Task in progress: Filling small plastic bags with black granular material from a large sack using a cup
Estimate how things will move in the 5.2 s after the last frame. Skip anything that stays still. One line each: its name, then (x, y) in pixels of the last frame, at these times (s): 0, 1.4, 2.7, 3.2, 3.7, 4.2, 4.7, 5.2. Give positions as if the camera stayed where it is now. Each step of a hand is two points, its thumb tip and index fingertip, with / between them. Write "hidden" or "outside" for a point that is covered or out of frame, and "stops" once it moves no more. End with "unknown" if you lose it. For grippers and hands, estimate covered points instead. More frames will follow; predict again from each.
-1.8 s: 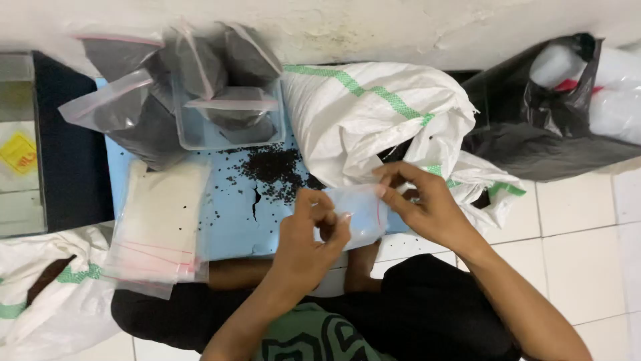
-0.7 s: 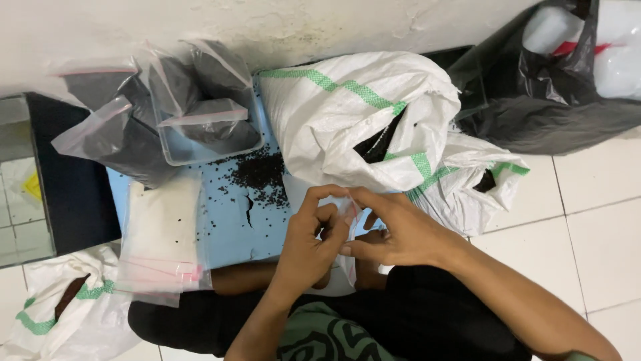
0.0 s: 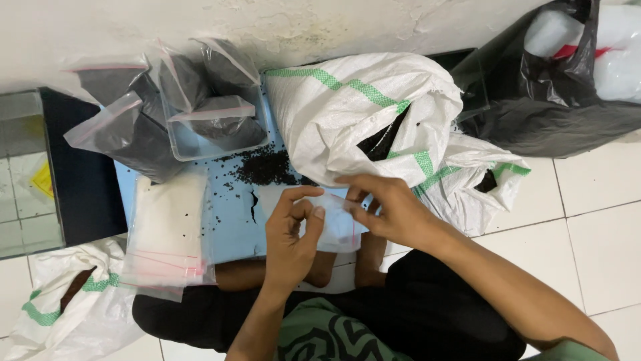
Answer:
small clear zip bag: (325, 219) (328, 224) (331, 200) (339, 207) (352, 221) (327, 229) (341, 223) (370, 212)
large white sack with green stripe: (363, 120) (363, 120) (359, 117) (358, 115) (343, 128) (366, 119) (351, 122) (369, 117)
left hand: (318, 207)/(323, 193) (333, 228)/(344, 232) (337, 208)/(327, 193) (336, 192)/(327, 189) (335, 175)/(329, 155) (334, 220)/(329, 211) (327, 203)/(323, 197) (356, 188)/(355, 160)
right hand: (349, 206)/(337, 181) (344, 231)/(327, 220) (386, 120)/(386, 115) (412, 102)/(466, 32) (367, 100)/(360, 101) (351, 149)/(359, 111) (377, 81)/(373, 96) (358, 149)/(321, 133)

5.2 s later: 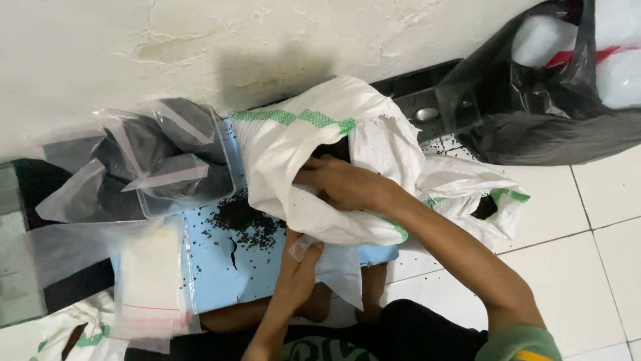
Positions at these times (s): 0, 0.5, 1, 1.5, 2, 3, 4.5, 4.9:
small clear zip bag: (334, 269) (331, 267) (258, 279) (235, 265) (231, 267) (256, 225) (256, 232) (256, 233)
white plastic cup: hidden hidden (321, 180) (346, 174) (212, 302) (273, 236) (254, 231) (259, 226)
large white sack with green stripe: (330, 160) (329, 158) (321, 164) (323, 140) stops
left hand: (317, 244)/(316, 211) (308, 235)/(289, 201) (248, 276)/(237, 251) (250, 272)/(228, 249) (261, 273)/(215, 247) (265, 253)/(243, 198) (266, 256)/(244, 203) (270, 259)/(242, 201)
right hand: (327, 192)/(284, 180) (325, 175)/(312, 160) (316, 195)/(312, 181) (334, 206)/(333, 161) (193, 349)/(192, 285) (258, 273)/(247, 212) (250, 251)/(240, 214) (256, 247)/(243, 205)

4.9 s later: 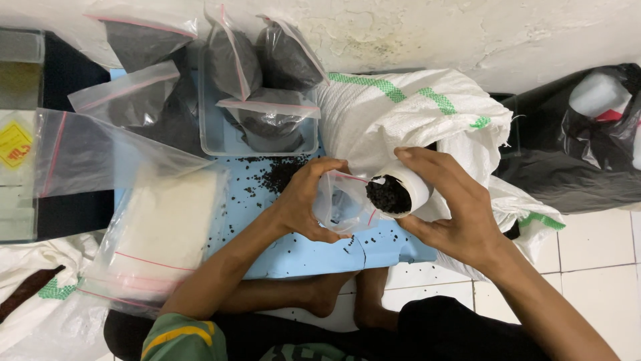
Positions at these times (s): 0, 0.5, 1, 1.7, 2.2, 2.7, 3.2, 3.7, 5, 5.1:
small clear zip bag: (343, 203) (344, 203) (343, 203) (343, 204) (343, 204) (343, 205) (342, 204) (344, 200) (340, 190) (344, 193)
white plastic cup: (401, 189) (403, 188) (405, 184) (403, 181) (403, 185) (400, 183) (400, 180) (408, 176) stops
left hand: (346, 236)/(340, 164) (343, 236)/(340, 167) (345, 236)/(340, 166) (343, 235)/(339, 165) (342, 237)/(338, 166) (344, 238)/(342, 170) (342, 236)/(341, 168) (336, 231)/(339, 164) (339, 218)/(336, 159) (347, 222)/(345, 155)
right hand: (394, 211)/(403, 159) (397, 210)/(406, 162) (396, 206)/(416, 152) (401, 205)/(415, 145) (405, 210)/(404, 160) (397, 203)/(405, 151) (393, 203)/(413, 145) (403, 193)/(420, 141) (410, 200)/(403, 159) (407, 194)/(409, 158)

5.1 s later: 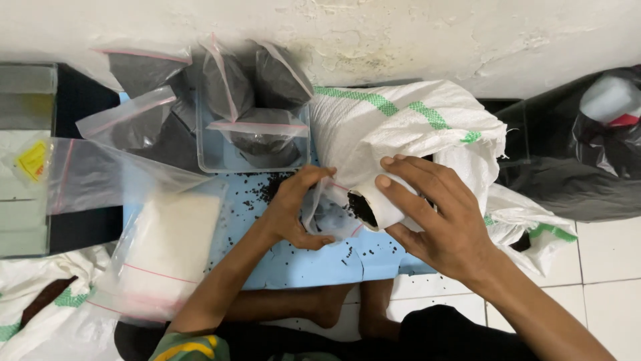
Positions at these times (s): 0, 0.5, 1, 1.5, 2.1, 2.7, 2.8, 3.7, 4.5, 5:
small clear zip bag: (329, 211) (330, 216) (329, 208) (329, 208) (334, 215) (321, 221) (321, 223) (322, 226) stops
white plastic cup: (382, 201) (378, 204) (380, 199) (380, 198) (379, 193) (368, 208) (367, 211) (366, 215) (368, 225) (370, 223)
stack of empty zip bags: (163, 249) (163, 249) (163, 249) (152, 249) stops
left hand: (335, 238)/(331, 173) (327, 244)/(296, 185) (320, 243)/(279, 200) (207, 215)/(197, 201) (341, 227)/(313, 186) (328, 236)/(304, 189) (328, 238)/(304, 188) (330, 240)/(304, 190) (329, 242)/(309, 197) (331, 243)/(310, 198)
right hand: (383, 216)/(382, 181) (377, 212)/(379, 184) (381, 215)/(377, 179) (381, 216)/(376, 178) (380, 206)/(371, 174) (369, 239)/(363, 194) (371, 241)/(366, 196) (372, 226)/(364, 198) (371, 241)/(366, 211) (370, 242)/(360, 214)

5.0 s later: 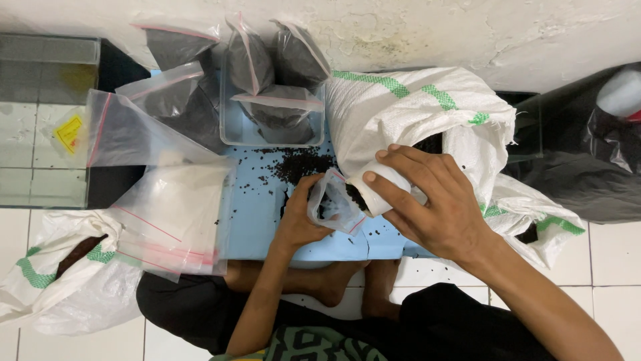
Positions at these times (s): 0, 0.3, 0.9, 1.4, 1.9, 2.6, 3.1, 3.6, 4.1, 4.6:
right hand: (379, 204)/(371, 177) (383, 206)/(374, 178) (387, 200)/(371, 179) (383, 207)/(372, 180) (385, 202)/(370, 179) (381, 190)/(365, 177) (381, 189)/(367, 179) (385, 193)/(368, 181) (388, 191)/(365, 181) (390, 188)/(364, 182)

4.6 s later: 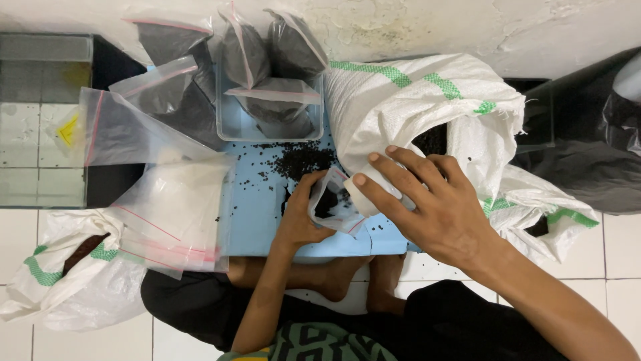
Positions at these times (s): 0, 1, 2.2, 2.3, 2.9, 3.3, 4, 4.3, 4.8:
small clear zip bag: (335, 203) (339, 200) (323, 188) (333, 196) (366, 198) (357, 198) (350, 210) (338, 212) (319, 200)
white plastic cup: (376, 188) (373, 185) (437, 161) (458, 149) hidden hidden (454, 152) (480, 177) (445, 214)
large white sack with green stripe: (424, 118) (424, 118) (424, 118) (424, 118) (429, 127) (430, 125) (414, 132) stops
left hand: (341, 222)/(326, 172) (338, 214)/(329, 176) (346, 203)/(343, 209) (351, 218)/(348, 217) (364, 213)/(315, 174) (357, 208)/(307, 175) (352, 218)/(300, 172) (334, 226)/(288, 191) (319, 204)/(290, 185)
right hand: (388, 183)/(360, 177) (383, 186)/(360, 177) (421, 184)/(449, 134) (446, 175)/(468, 123) (418, 156)/(422, 125) (423, 151)/(427, 119) (425, 172)/(442, 129) (444, 201)/(479, 152) (410, 251)/(434, 184)

